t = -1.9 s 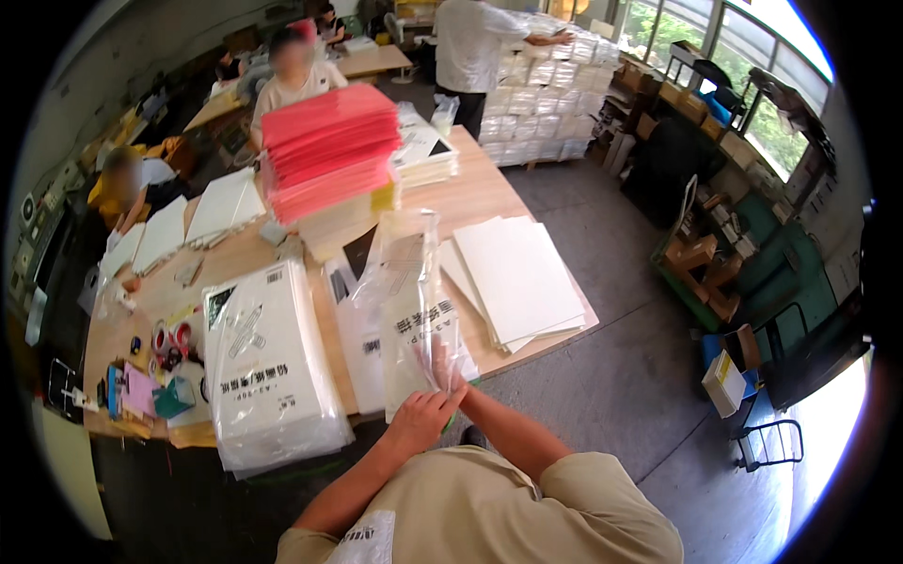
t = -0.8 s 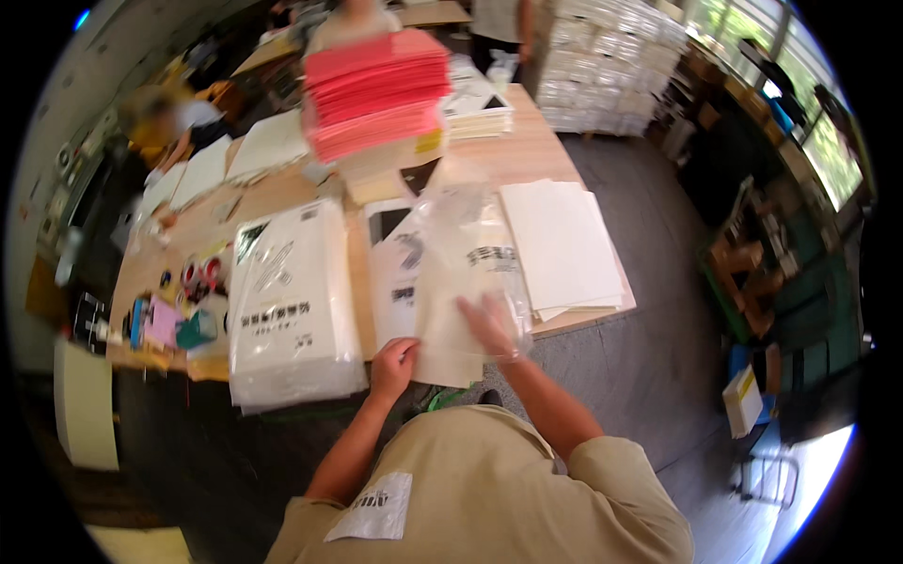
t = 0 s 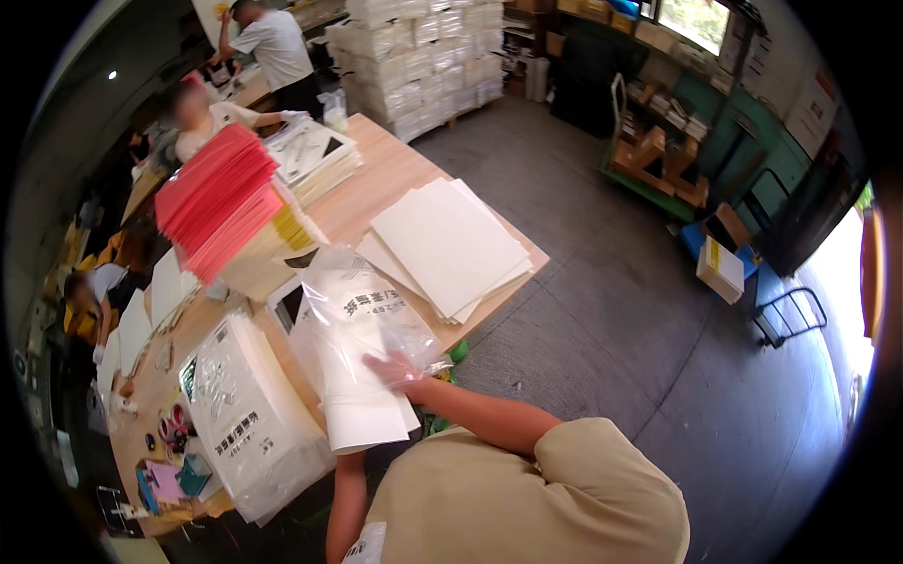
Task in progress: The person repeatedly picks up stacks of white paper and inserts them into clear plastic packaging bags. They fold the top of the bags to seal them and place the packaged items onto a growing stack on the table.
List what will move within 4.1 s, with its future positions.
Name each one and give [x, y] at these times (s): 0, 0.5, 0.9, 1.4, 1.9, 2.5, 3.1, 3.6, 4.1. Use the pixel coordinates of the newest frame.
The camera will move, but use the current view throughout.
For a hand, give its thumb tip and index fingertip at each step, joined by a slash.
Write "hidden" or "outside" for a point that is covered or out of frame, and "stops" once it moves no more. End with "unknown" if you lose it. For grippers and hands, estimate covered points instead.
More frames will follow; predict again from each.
clear printed plastic bag: [360, 324] [379, 332] [372, 332] [373, 299] [347, 339] [362, 364] [358, 381] [311, 342] [352, 371]
stack of white paper: [356, 352] [369, 358] [363, 362] [377, 317] [358, 351] [368, 366] [361, 381] [313, 343] [355, 372]
left hand: [352, 404]/[347, 391] [357, 429]/[353, 420] [357, 436]/[362, 440] [379, 408]/[371, 400] [348, 392]/[363, 387] [374, 404]/[364, 403] [373, 433]/[362, 425] [326, 413]/[319, 407] [368, 432]/[362, 426]
right hand: [367, 368]/[372, 358] [381, 371]/[378, 360] [387, 373]/[379, 353] [389, 319]/[380, 304] [379, 354]/[388, 339] [425, 394]/[397, 366] [442, 359]/[437, 358] [398, 332]/[402, 340] [449, 345]/[452, 355]

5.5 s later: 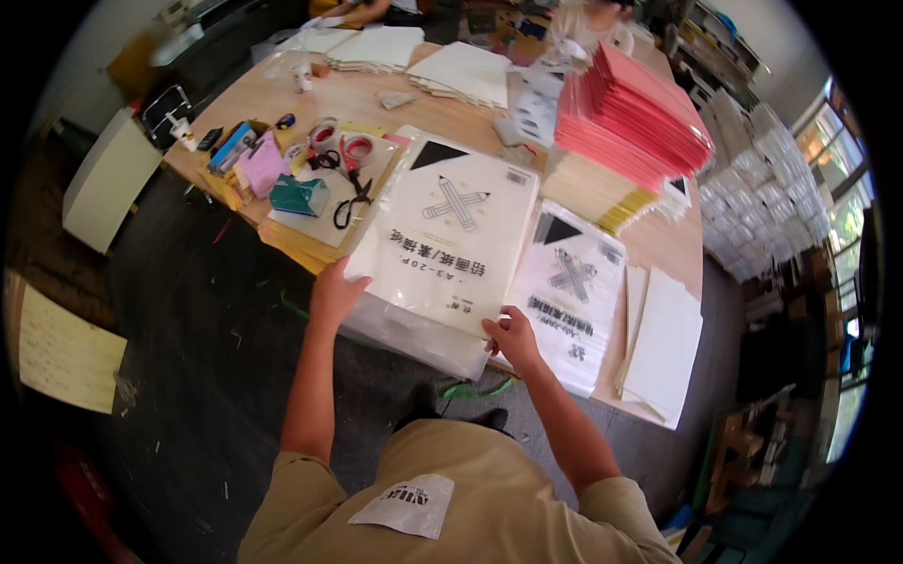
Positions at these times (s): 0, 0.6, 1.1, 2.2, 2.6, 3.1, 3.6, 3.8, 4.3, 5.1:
clear printed plastic bag: [567, 293] [567, 293] [571, 303] [592, 309] [572, 330] [554, 356] [576, 370] [587, 355] [651, 153] [559, 340]
left hand: [366, 281]/[345, 257] [354, 270]/[329, 242] [548, 374]/[556, 363] [600, 360]/[595, 354] [578, 330]/[575, 329] [566, 381]/[568, 369] [573, 347]/[572, 339] [557, 329]/[559, 324] [545, 320]/[537, 322] [509, 362]/[515, 360]
right hand: [485, 320]/[493, 312] [508, 348]/[525, 324] [569, 377]/[570, 376] [606, 354]/[597, 355] [617, 383]/[616, 386] [574, 390]/[577, 390] [625, 407]/[631, 398] [640, 411]/[642, 407] [681, 371]/[692, 348] [613, 378]/[606, 370]

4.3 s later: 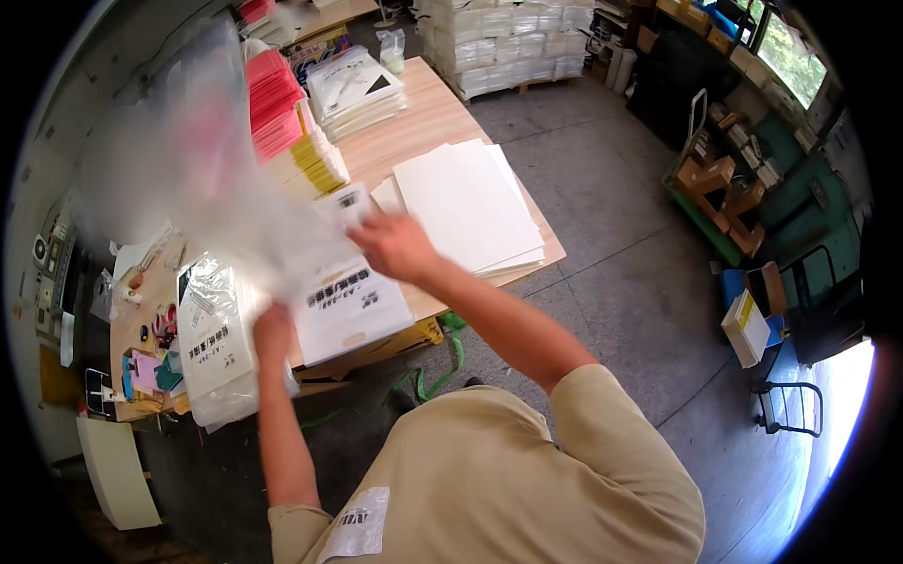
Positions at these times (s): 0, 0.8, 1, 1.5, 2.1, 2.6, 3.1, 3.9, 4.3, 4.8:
clear printed plastic bag: [205, 162] [347, 305] [323, 277] [331, 268] [321, 278] stops
stack of white paper: [468, 206] [468, 206] [468, 206] [468, 206] [468, 206] [465, 210] [465, 265] [446, 149] [443, 140] [402, 195]
left hand: [278, 314]/[280, 319] [313, 357]/[317, 351] [262, 299]/[265, 293] [295, 323]/[296, 297] [321, 338]/[285, 298] [412, 268]/[425, 275] [423, 286]/[424, 272] [432, 247]/[390, 221] [502, 272]/[453, 220] [455, 260]/[394, 223]
right hand: [372, 245]/[342, 224] [409, 291]/[400, 290] [374, 242]/[362, 229] [431, 324]/[435, 303] [452, 292]/[454, 273] [462, 273]/[467, 269] [545, 238]/[548, 243] [515, 213]/[505, 196] [472, 249]/[470, 192] [475, 272]/[456, 209]

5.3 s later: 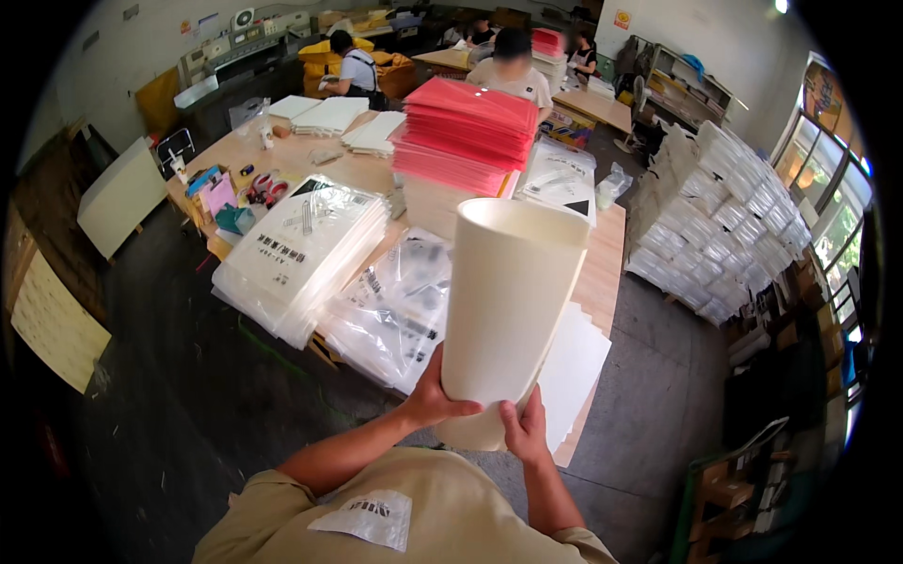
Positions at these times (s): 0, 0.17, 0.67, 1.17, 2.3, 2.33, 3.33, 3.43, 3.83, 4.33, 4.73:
clear printed plastic bag: [392, 303] [392, 303] [402, 309] [425, 297] [404, 335] [404, 338] [398, 340] [399, 341] [413, 351] [393, 361] [388, 368]
stack of white paper: [505, 317] [516, 320] [498, 393] [421, 422] [408, 357] [408, 361] [386, 357] [388, 356] [405, 354] [388, 361] [384, 368]
left hand: [481, 409]/[465, 338] [469, 405]/[465, 341] [339, 332]/[350, 311] [406, 323]/[405, 322] [427, 428]/[428, 427] [427, 434]/[428, 432] [364, 384]/[364, 351] [354, 380]/[352, 363] [362, 379]/[370, 376] [346, 368]/[355, 368] [338, 394]/[342, 384]
right hand: [502, 402]/[516, 377] [517, 393]/[523, 377] [482, 442]/[493, 429] [418, 479]/[435, 465] [405, 418]/[412, 405] [406, 415]/[414, 402] [425, 379]/[447, 366] [420, 381]/[444, 364] [391, 401]/[408, 382] [451, 426]/[442, 427] [445, 438]/[443, 436]

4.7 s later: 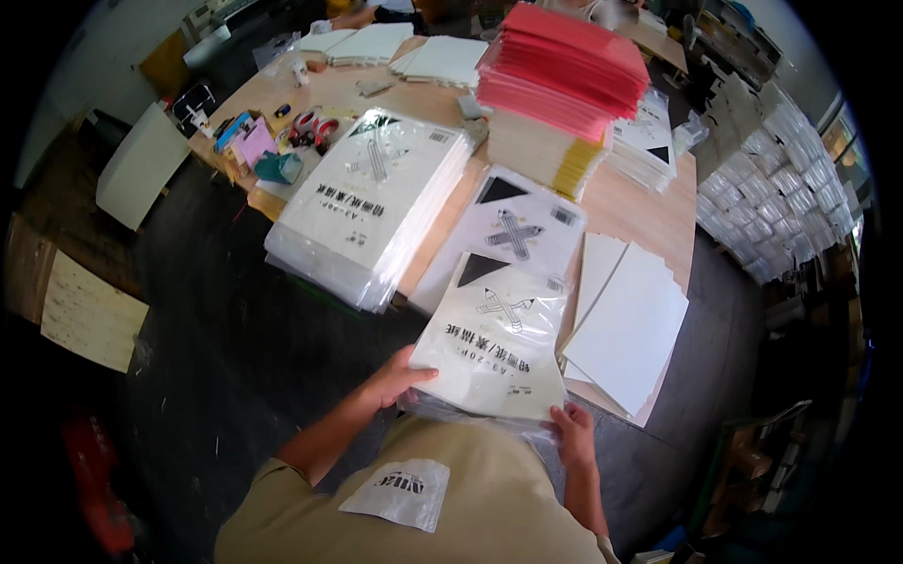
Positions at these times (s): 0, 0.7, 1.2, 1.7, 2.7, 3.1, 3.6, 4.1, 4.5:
clear printed plastic bag: [494, 338] [391, 185] [357, 192] [372, 194] stops
stack of white paper: [494, 341] [392, 188] [358, 195] [371, 196] stops
clear printed plastic bag: [511, 233] [511, 233] [511, 233] [511, 233] [536, 250] [542, 249] [525, 246] [503, 292] [511, 314]
left hand: [436, 370]/[435, 355] [320, 235]/[313, 210] [292, 230]/[291, 219] [305, 220]/[286, 203] [487, 314]/[491, 302] [496, 294]/[487, 291] [495, 321]/[488, 308] [471, 315]/[473, 305] [459, 281]/[448, 278]
right hand: [551, 409]/[547, 406] [450, 284]/[462, 272] [375, 280]/[381, 291] [365, 272]/[400, 244] [521, 312]/[522, 310] [567, 291]/[574, 285] [510, 319]/[506, 318] [548, 344]/[549, 344] [565, 367]/[566, 361]

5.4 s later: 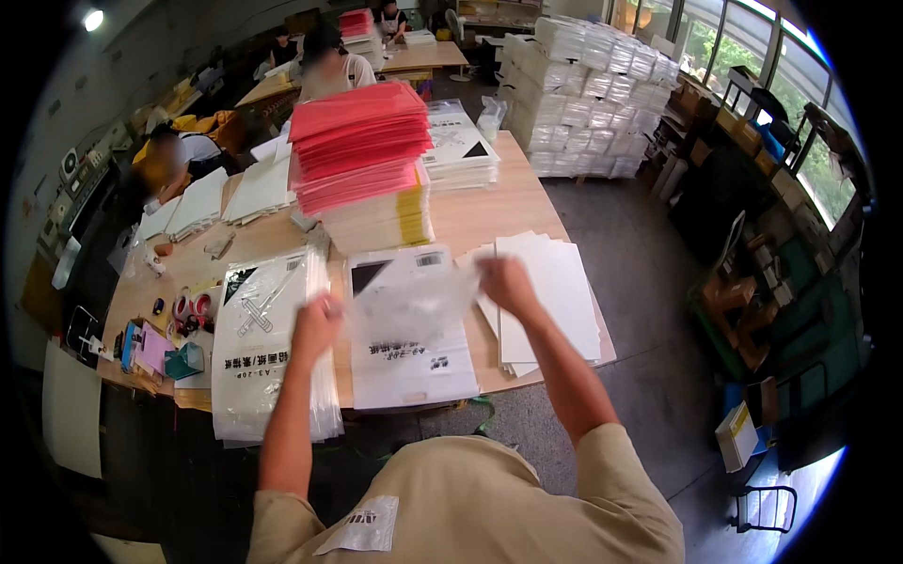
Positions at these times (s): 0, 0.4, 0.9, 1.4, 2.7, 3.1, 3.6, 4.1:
clear printed plastic bag: [409, 303] [386, 297] [392, 301] [394, 320] stops
stack of white paper: [550, 296] [550, 296] [550, 296] [550, 296] [521, 333] [518, 354] [558, 291] [569, 277]
left hand: [331, 316]/[331, 310] [341, 363]/[338, 359] [355, 321]/[360, 312] [377, 389]/[364, 329] [494, 377]/[493, 362] [492, 380]/[488, 359] [548, 364]/[537, 324] [565, 380]/[533, 315]
right hand: [488, 277]/[486, 275] [466, 335]/[459, 331] [450, 367]/[455, 351] [521, 365]/[526, 347] [558, 386]/[560, 372] [573, 374]/[564, 378] [572, 336]/[571, 322] [576, 359]/[577, 330]

